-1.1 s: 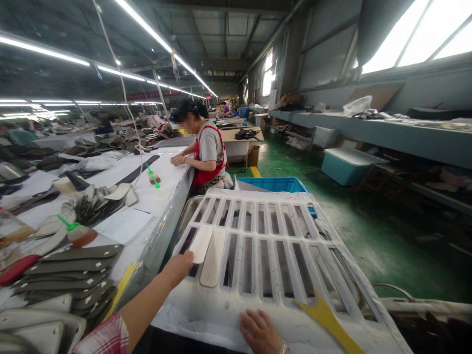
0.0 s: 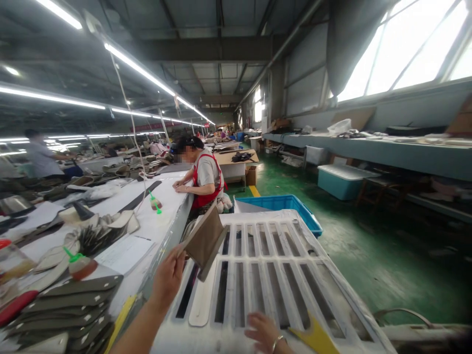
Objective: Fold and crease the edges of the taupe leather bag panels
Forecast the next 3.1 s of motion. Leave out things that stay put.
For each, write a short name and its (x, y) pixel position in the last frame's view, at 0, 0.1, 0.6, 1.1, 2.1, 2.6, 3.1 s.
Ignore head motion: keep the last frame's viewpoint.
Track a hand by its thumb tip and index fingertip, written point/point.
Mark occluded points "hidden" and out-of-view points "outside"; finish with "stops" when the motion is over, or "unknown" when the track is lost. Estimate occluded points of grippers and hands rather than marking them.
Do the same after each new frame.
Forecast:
cream slit panel with brown lining pouch: (204, 239) (206, 249) (249, 333) outside outside outside outside
left hand: (185, 254)/(188, 246) (185, 276)/(192, 256) outside outside unknown
right hand: (245, 332)/(238, 327) (247, 344)/(245, 341) (254, 344)/(240, 332) unknown

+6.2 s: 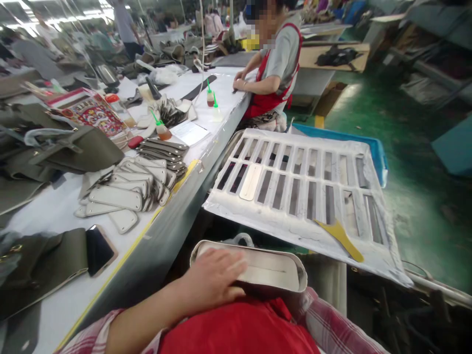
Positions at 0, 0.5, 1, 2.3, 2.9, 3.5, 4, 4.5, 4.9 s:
cream slit panel with brown lining pouch: (252, 266) (241, 265) (239, 267) (247, 266) (247, 265) (247, 265) (249, 269) (232, 265) (233, 263)
taupe leather bag body: (252, 286) (244, 287) (239, 285) (246, 284) (246, 282) (246, 282) (249, 286) (232, 274) (233, 270)
left hand: (236, 283)/(240, 261) (205, 259)/(198, 268) (198, 256)/(193, 267) (200, 250)/(195, 263) (202, 254)/(192, 261) (205, 249)/(196, 260) (226, 262)/(216, 268) (273, 300)/(285, 287) (274, 297)/(289, 287)

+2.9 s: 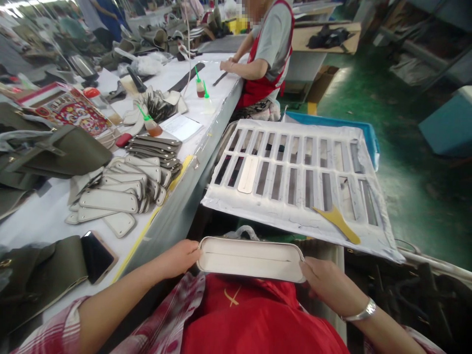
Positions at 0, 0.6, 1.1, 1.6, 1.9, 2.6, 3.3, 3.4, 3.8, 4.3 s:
cream slit panel with brown lining pouch: (251, 259) (251, 259) (253, 262) (236, 259) stops
taupe leather bag body: (251, 275) (251, 275) (254, 279) (236, 268) (237, 264) stops
left hand: (205, 252)/(195, 260) (208, 247)/(199, 258) (230, 257)/(220, 264) (279, 290)/(289, 276) (280, 287)/(293, 276) (278, 278)/(291, 274) (278, 277)/(288, 275) (278, 278)/(288, 275) (278, 282)/(290, 276) (278, 279)/(292, 274)
right hand: (313, 275)/(303, 276) (317, 277)/(304, 275) (307, 271)/(308, 280) (301, 265)/(304, 282) (302, 262)/(305, 270) (299, 261)/(309, 274) (299, 264)/(308, 274) (300, 262)/(307, 275) (299, 263)/(306, 276) (295, 258)/(301, 269)

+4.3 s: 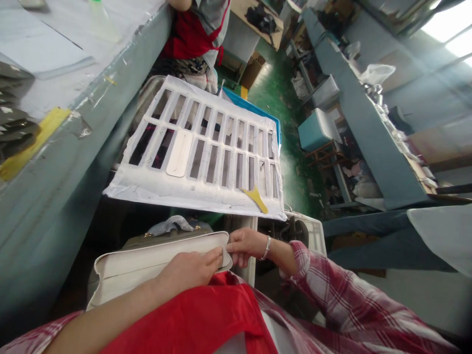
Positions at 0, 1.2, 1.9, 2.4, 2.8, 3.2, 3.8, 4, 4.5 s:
cream slit panel with brown lining pouch: (157, 265) (171, 280) (179, 299) (180, 299) (188, 273) (185, 273) (187, 267) (175, 267) (169, 268)
taupe leather bag body: (155, 273) (170, 300) (176, 321) (175, 321) (182, 294) (183, 289) (185, 282) (172, 284) (167, 284)
left hand: (208, 271)/(221, 259) (113, 278)/(128, 247) (205, 280)/(218, 277) (200, 284)/(213, 277) (198, 258)/(216, 254) (201, 258)/(217, 256) (186, 255)/(206, 250) (160, 253)/(190, 253) (151, 252)/(176, 250)
right hand: (225, 245)/(229, 252) (230, 289)/(218, 263) (230, 274)/(223, 270) (225, 275)/(218, 269) (226, 258)/(222, 255) (226, 260)/(221, 252) (215, 249)/(205, 241) (207, 251)/(197, 239) (178, 247)/(167, 241)

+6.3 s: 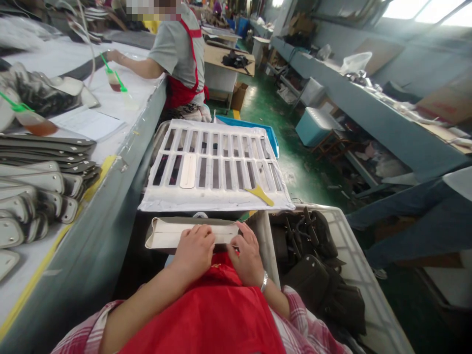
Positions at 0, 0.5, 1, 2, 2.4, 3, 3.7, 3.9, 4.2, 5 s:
cream slit panel with brown lining pouch: (192, 234) (192, 233) (189, 229) (181, 221) (183, 221) (198, 231) (198, 230) (195, 232) (199, 229) (203, 232)
taupe leather bag body: (192, 245) (192, 243) (189, 238) (180, 232) (182, 231) (197, 239) (199, 232) (195, 238) (200, 236) (204, 244)
yellow plastic scraper: (260, 194) (260, 194) (260, 194) (260, 194) (260, 194) (260, 194) (257, 192) (257, 190) (257, 192) (248, 239)
left hand: (214, 244)/(214, 245) (214, 241)/(212, 241) (209, 236)/(206, 234) (164, 224)/(163, 224) (146, 227)/(145, 232) (167, 239)/(175, 217) (226, 240)/(231, 216) (227, 239)/(229, 217) (230, 238)/(233, 217) (240, 195)/(245, 215)
right hand: (232, 245)/(232, 245) (226, 245)/(222, 261) (214, 238)/(208, 252) (183, 229)/(176, 245) (167, 228)/(156, 244) (221, 215)/(213, 222) (261, 194)/(263, 191) (261, 195)/(262, 189) (261, 196)/(262, 188) (250, 222)/(260, 233)

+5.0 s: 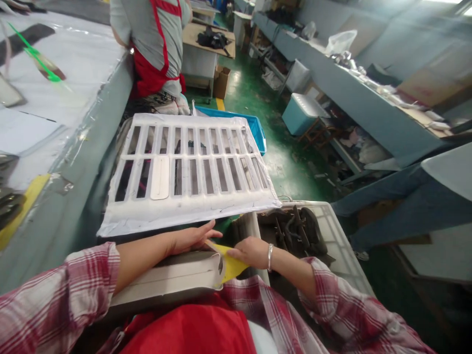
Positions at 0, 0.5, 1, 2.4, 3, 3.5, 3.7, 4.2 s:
cream slit panel with brown lining pouch: (166, 278) (167, 281) (162, 289) (157, 289) (146, 292) (150, 290) (149, 289) (145, 290)
taupe leather bag body: (166, 298) (166, 300) (160, 308) (156, 306) (143, 313) (144, 313) (143, 312) (140, 312)
yellow plastic scraper: (232, 263) (227, 256) (228, 266) (212, 262) (255, 265) (233, 289) (232, 288) (229, 293)
left hand: (214, 220)/(224, 239) (215, 225)/(223, 246) (217, 242)/(217, 257) (201, 285)/(202, 264) (214, 311)/(210, 250) (203, 285)/(216, 255) (201, 282)/(217, 255) (200, 281)/(217, 255)
right hand: (229, 252)/(242, 260) (210, 237)/(218, 243) (209, 247)/(215, 249) (192, 251)/(195, 250) (246, 260)/(247, 266) (228, 303)/(229, 289) (224, 300)/(225, 304) (217, 291)/(226, 310)

